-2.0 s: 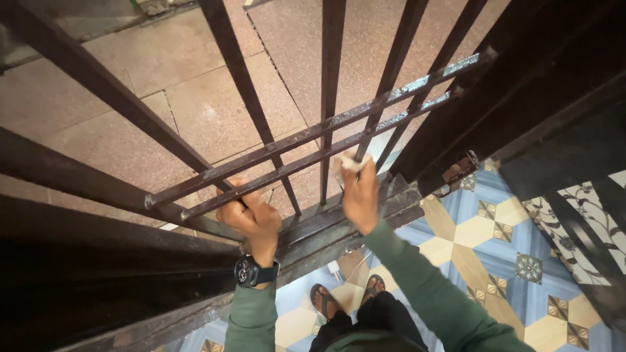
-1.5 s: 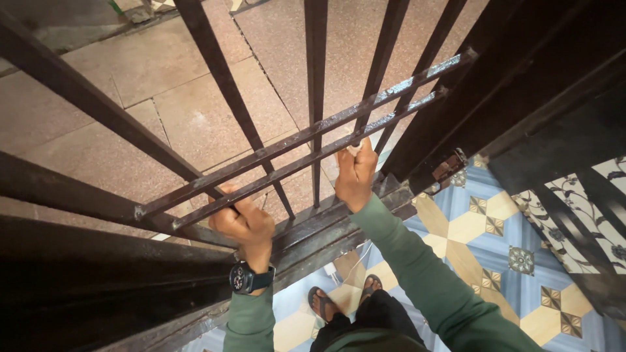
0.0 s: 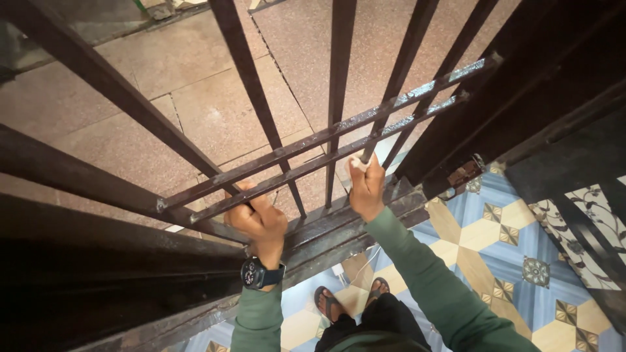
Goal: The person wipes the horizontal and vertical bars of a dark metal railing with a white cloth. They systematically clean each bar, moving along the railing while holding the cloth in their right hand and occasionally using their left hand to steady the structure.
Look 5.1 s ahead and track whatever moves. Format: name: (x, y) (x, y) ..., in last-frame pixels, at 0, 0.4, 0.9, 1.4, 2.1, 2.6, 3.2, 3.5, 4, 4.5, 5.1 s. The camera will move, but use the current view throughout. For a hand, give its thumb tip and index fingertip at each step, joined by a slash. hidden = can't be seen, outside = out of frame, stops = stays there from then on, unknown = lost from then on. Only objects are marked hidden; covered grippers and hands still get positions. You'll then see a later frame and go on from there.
white cloth: (360, 162) (355, 178) (467, 103) (428, 124) (402, 137) (345, 155) (281, 192) (291, 186) (222, 216) (194, 202) (230, 178)
left hand: (254, 185)/(259, 201) (250, 187)/(256, 194) (245, 191)/(253, 195) (243, 186)/(251, 195) (243, 189)/(250, 195) (242, 187)/(248, 193) (250, 186)/(252, 191) (252, 188)/(252, 187) (248, 223)/(244, 195) (241, 221)/(234, 192) (250, 189)/(247, 195)
right hand: (355, 160)/(354, 159) (355, 180)/(354, 170) (474, 96)/(497, 92) (435, 123)/(441, 118) (406, 139)/(409, 123) (340, 164)/(343, 152) (280, 202)/(277, 176) (292, 195)/(289, 167) (235, 237)/(213, 206) (211, 233)/(186, 198) (249, 202)/(226, 175)

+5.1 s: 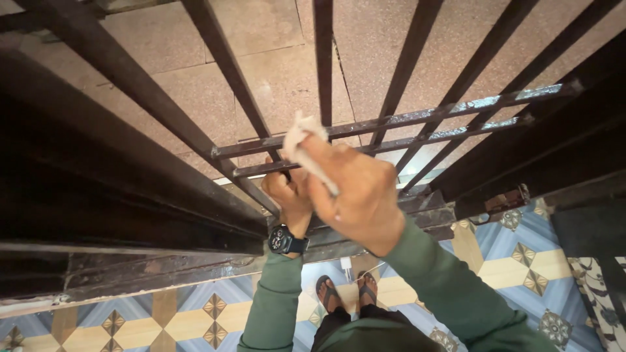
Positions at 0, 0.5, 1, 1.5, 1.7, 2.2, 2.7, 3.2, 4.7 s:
white cloth: (303, 140) (378, 129) (439, 114) (472, 102) (499, 101) (564, 89) (525, 144) (466, 180) (437, 196)
left hand: (301, 162)/(295, 166) (295, 159)/(295, 163) (291, 161)/(286, 159) (289, 160)/(291, 162) (289, 160)/(289, 161) (288, 162)/(290, 162) stops
right hand: (312, 168)/(303, 135) (394, 146)/(386, 117) (451, 132)/(450, 104) (484, 123)/(490, 89) (504, 123)/(504, 93) (573, 112)/(564, 79) (512, 143)/(504, 142) (455, 171)/(451, 174) (430, 195)/(430, 192)

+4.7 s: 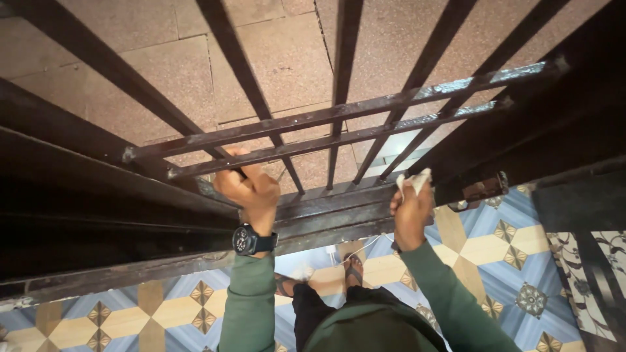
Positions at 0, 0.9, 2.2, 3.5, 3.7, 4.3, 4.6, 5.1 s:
white cloth: (415, 182) (409, 158) (385, 170) (383, 172) (390, 181) (381, 135) (363, 163) (389, 134)
right hand: (407, 181)/(407, 178) (401, 161)/(400, 153) (379, 172)/(387, 172) (379, 170)/(389, 170) (387, 181)/(392, 171) (372, 130)/(379, 141) (354, 165)/(364, 170) (389, 133)/(384, 125)

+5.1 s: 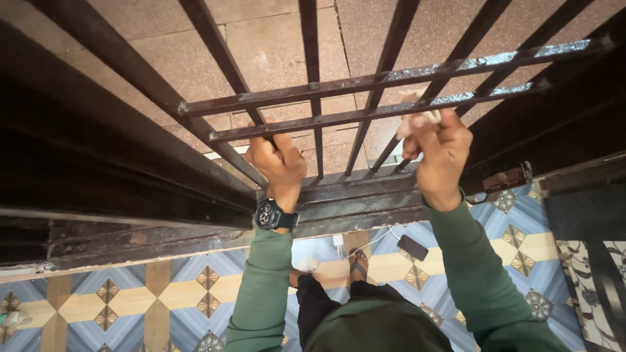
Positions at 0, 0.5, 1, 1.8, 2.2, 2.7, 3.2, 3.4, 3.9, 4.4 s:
white cloth: (416, 121) (427, 154) (424, 147) (460, 132) (405, 151) (416, 133) (434, 159) (430, 158) (444, 164) (424, 150)
left hand: (278, 125)/(277, 123) (279, 126)/(276, 119) (279, 125)/(277, 124) (283, 128)/(272, 119) (286, 127)/(286, 134) (284, 126)/(280, 128) (282, 127)/(278, 127) (281, 126)/(277, 123) stops
right hand: (417, 119)/(412, 113) (441, 163)/(424, 145) (429, 152)/(420, 130) (460, 128)/(466, 121) (407, 150)/(397, 135) (398, 136)/(399, 130) (439, 153)/(428, 145) (446, 156)/(423, 141) (447, 162)/(440, 157) (431, 144)/(438, 132)

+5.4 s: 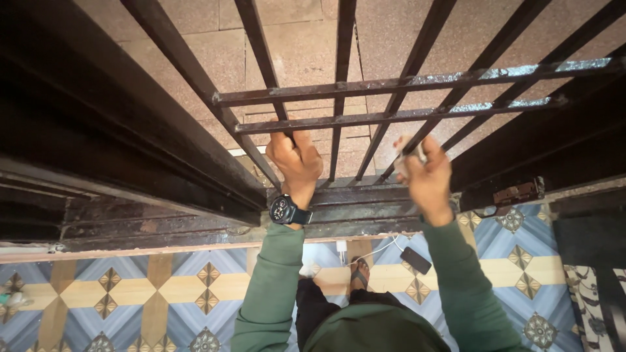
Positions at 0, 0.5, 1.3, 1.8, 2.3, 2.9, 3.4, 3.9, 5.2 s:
white cloth: (406, 159) (404, 149) (425, 139) (406, 150) (384, 174) (427, 158) (370, 160) (385, 145) (371, 138)
right hand: (411, 158)/(404, 138) (403, 152)/(399, 148) (412, 143)/(412, 130) (395, 156)/(399, 154) (380, 174)/(379, 167) (430, 157)/(438, 143) (365, 164)/(357, 148) (381, 139)/(374, 120) (371, 141)/(372, 136)

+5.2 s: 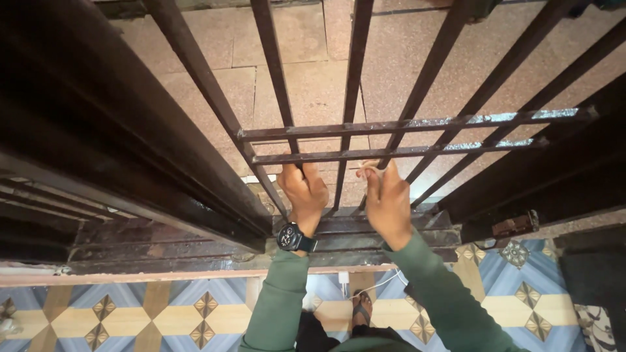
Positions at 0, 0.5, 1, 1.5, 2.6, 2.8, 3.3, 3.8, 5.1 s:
white cloth: (370, 167) (359, 207) (388, 212) (361, 235) (333, 192) (318, 189) (338, 167) (318, 167) (317, 201)
left hand: (309, 156)/(308, 156) (307, 160)/(305, 157) (344, 215)/(300, 191) (339, 238)/(345, 238) (334, 194)/(330, 188) (295, 192)/(307, 175) (335, 173)/(341, 152) (322, 174)/(318, 162) (322, 200)/(322, 196)
right hand: (370, 170)/(371, 165) (356, 204)/(360, 198) (379, 221)/(388, 199) (354, 247)/(357, 218) (451, 158)/(453, 154) (447, 159)/(449, 155) (446, 159)/(454, 153) (433, 161)/(429, 166) (424, 154)/(427, 162)

